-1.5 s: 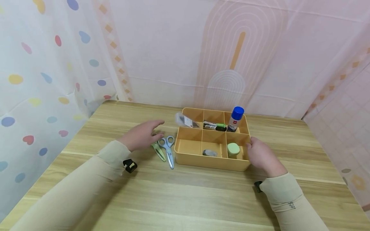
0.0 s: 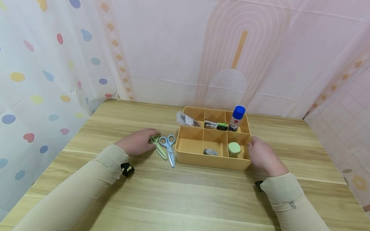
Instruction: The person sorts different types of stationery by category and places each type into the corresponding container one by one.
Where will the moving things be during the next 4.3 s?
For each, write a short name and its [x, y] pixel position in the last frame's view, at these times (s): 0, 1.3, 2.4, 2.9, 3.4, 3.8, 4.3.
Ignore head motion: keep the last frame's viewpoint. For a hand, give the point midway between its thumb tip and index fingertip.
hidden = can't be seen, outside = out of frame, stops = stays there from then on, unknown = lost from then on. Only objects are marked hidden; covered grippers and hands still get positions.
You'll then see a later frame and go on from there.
green scissors: [159, 148] [158, 148] [157, 145] [158, 141] [160, 136] [163, 131] [170, 129]
left hand: [151, 139] [148, 140] [146, 139] [147, 139] [148, 137] [151, 132] [157, 130]

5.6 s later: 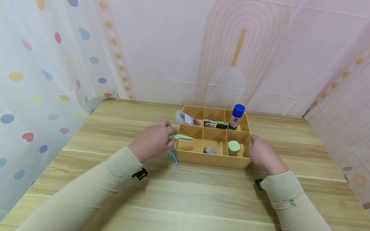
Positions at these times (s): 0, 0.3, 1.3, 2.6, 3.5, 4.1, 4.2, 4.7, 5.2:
green scissors: [180, 137] [181, 138] [185, 141] [188, 142] stops
left hand: [168, 137] [170, 138] [172, 142] [174, 143] stops

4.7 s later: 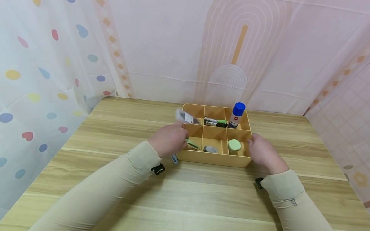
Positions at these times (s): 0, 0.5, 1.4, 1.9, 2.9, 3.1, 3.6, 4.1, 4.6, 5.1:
blue scissors: [174, 158] [174, 158] [174, 158] [174, 158] [174, 158] [169, 148] stops
left hand: [177, 144] [177, 143] [181, 133] [169, 118] [160, 134] [161, 135] [162, 136] [164, 137] [165, 139] [163, 140]

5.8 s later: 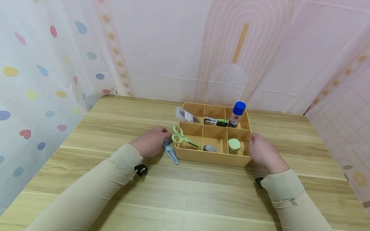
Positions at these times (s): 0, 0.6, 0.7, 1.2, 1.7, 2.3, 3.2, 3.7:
blue scissors: [168, 149] [166, 150] [166, 150] [165, 149] [165, 146] [160, 138] [154, 125] [165, 123]
left hand: [160, 141] [156, 147] [155, 147] [154, 147] [155, 143] [149, 136] [146, 127] [152, 124]

